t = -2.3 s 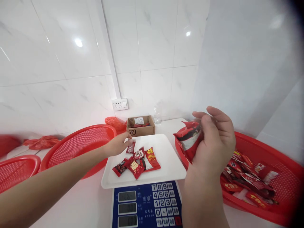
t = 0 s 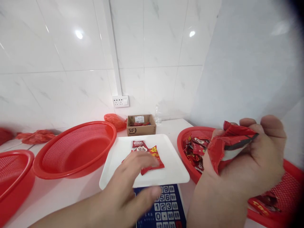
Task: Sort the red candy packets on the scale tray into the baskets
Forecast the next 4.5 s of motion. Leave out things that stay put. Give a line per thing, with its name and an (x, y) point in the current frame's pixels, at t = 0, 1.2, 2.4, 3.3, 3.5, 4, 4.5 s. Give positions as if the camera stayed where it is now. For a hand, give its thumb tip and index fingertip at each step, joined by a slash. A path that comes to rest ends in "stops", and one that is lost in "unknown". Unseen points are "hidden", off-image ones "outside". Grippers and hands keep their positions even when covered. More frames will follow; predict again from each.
red packet with silver stripe: (230, 147) (223, 146) (223, 147) (224, 147) (224, 146) (224, 146) (221, 147)
right hand: (246, 128)/(267, 120) (235, 130)/(251, 118) (232, 136)/(251, 120) (234, 133)/(252, 119) (233, 133)/(252, 119) (233, 132)/(251, 120) (231, 132)/(249, 120)

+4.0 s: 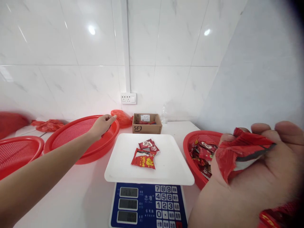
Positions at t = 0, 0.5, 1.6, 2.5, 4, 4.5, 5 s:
dark red packet with white lettering: (152, 146) (152, 146) (130, 124) (104, 136) stops
red packet with silver stripe: (242, 153) (239, 153) (242, 154) (174, 152) hidden hidden hidden
red packet with yellow print: (143, 160) (143, 160) (131, 128) (96, 147) stops
left hand: (116, 116)/(114, 123) (133, 140)/(130, 129) (138, 132)/(131, 126) (144, 144)/(145, 142) (139, 163)/(147, 157) (139, 167)/(147, 161) (137, 169)/(147, 162)
right hand: (254, 140)/(280, 128) (252, 138)/(278, 128) (256, 135)/(279, 127) (194, 130)/(195, 128) unknown

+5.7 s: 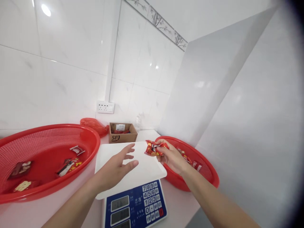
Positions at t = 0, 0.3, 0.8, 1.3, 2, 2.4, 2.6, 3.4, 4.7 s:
red and gold snack packet: (154, 149) (133, 155) (123, 151) (125, 154) (134, 161) (136, 154) (136, 153) (137, 166) (108, 139)
small red candy: hidden hidden (143, 159) (133, 161) stops
left hand: (138, 159)/(136, 145) (135, 151)/(133, 145) (127, 143)/(122, 140) (128, 142)/(123, 142) (138, 155)/(137, 155) (137, 151)/(135, 149) (141, 159)/(139, 153) (138, 175)/(137, 172) (113, 136)/(113, 133)
right hand: (155, 146)/(156, 145) (135, 155)/(133, 151) (135, 158)/(135, 150) (137, 156)/(136, 148) (138, 161)/(139, 162) (139, 156)/(136, 150) (140, 155)/(137, 150) (137, 172)/(144, 175) (182, 177)/(177, 176)

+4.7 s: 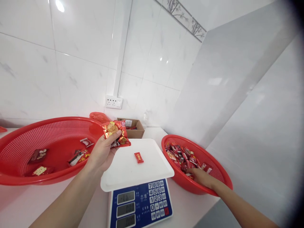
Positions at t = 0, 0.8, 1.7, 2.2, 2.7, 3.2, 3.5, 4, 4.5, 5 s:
red and gold snack packet: (116, 134) (121, 137) (123, 139) (127, 141) (135, 146) (131, 144) (134, 150) (129, 143) (131, 145) (136, 152)
small red candy: hidden hidden hidden hidden (170, 135) (151, 133) (157, 133) (141, 144) (127, 162) (127, 162)
small red candy: hidden hidden hidden hidden hidden hidden (152, 138) (148, 148) hidden hidden
pink candy packet: hidden hidden hidden (197, 162) (159, 147) (138, 142) (126, 130) (117, 124) (121, 127) (130, 132)
dark red strap: hidden hidden hidden hidden (148, 159) (135, 159) (126, 159) (123, 145) (126, 148) (138, 144)
left hand: (121, 131)/(122, 129) (127, 134)/(127, 132) (131, 136)/(130, 133) (130, 135)/(124, 126) (142, 148)/(141, 140) (140, 147)/(141, 152) (135, 141)/(133, 147) (128, 133)/(130, 138) (132, 137)/(130, 145) (138, 140)/(138, 149)
right hand: (190, 179)/(184, 177) (191, 181)/(184, 174) (183, 171)/(187, 174) (193, 154)/(195, 157) (169, 132)/(168, 138) (148, 131)/(144, 134) (152, 131)/(149, 133) (141, 144)/(137, 139) (140, 140)/(138, 135) (146, 136)/(145, 139)

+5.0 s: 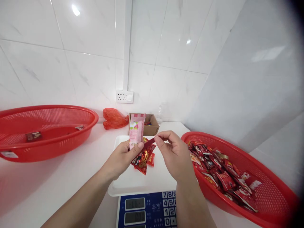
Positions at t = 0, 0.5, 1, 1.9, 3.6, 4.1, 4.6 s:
red and gold snack packet: (143, 156) (141, 156) (143, 156) (145, 153) (128, 146) (136, 153) (133, 136)
pink candy packet: (136, 130) (131, 131) (131, 129) (126, 137) (116, 120) (125, 127) (137, 133)
dark red strap: (146, 146) (159, 139) (165, 136) (180, 158) hidden hidden hidden
left hand: (146, 142)/(147, 151) (142, 139)/(148, 143) (146, 144)/(143, 150) (147, 150)/(149, 147) (129, 132)/(135, 137) (132, 135)/(139, 142) (138, 140)/(140, 142)
right hand: (156, 136)/(155, 140) (175, 128)/(175, 131) (171, 133)/(169, 130) (149, 153)/(147, 152) (161, 138)/(159, 120) unknown

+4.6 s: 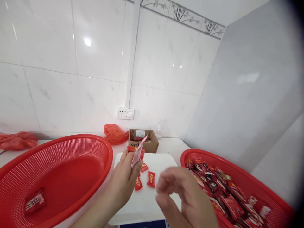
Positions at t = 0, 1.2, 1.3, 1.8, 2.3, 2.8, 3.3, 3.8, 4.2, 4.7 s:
red and gold snack packet: (135, 154) (138, 159) (137, 159) (139, 160) (133, 174) (134, 169) hidden hidden hidden (118, 179)
pink candy packet: (139, 151) (183, 155) (183, 154) (173, 149) (174, 149) (165, 150) (154, 168) (153, 184) (149, 187) (149, 205)
left hand: (140, 158)/(142, 160) (138, 161)/(135, 142) (137, 161)/(131, 138) (142, 164)/(134, 136) (133, 165)/(135, 156) (148, 190)/(149, 175) (147, 187)/(144, 170) (148, 167)/(146, 157) (154, 180)/(153, 175) (163, 205)/(167, 209)
right hand: (158, 195)/(156, 179) (169, 155)/(163, 164) (169, 155)/(161, 160) (161, 151)/(159, 150) (165, 153)/(164, 155) (164, 153)/(163, 156) (159, 169)/(158, 174) (150, 183)/(148, 188) (147, 194)/(146, 207) (161, 193)/(155, 188)

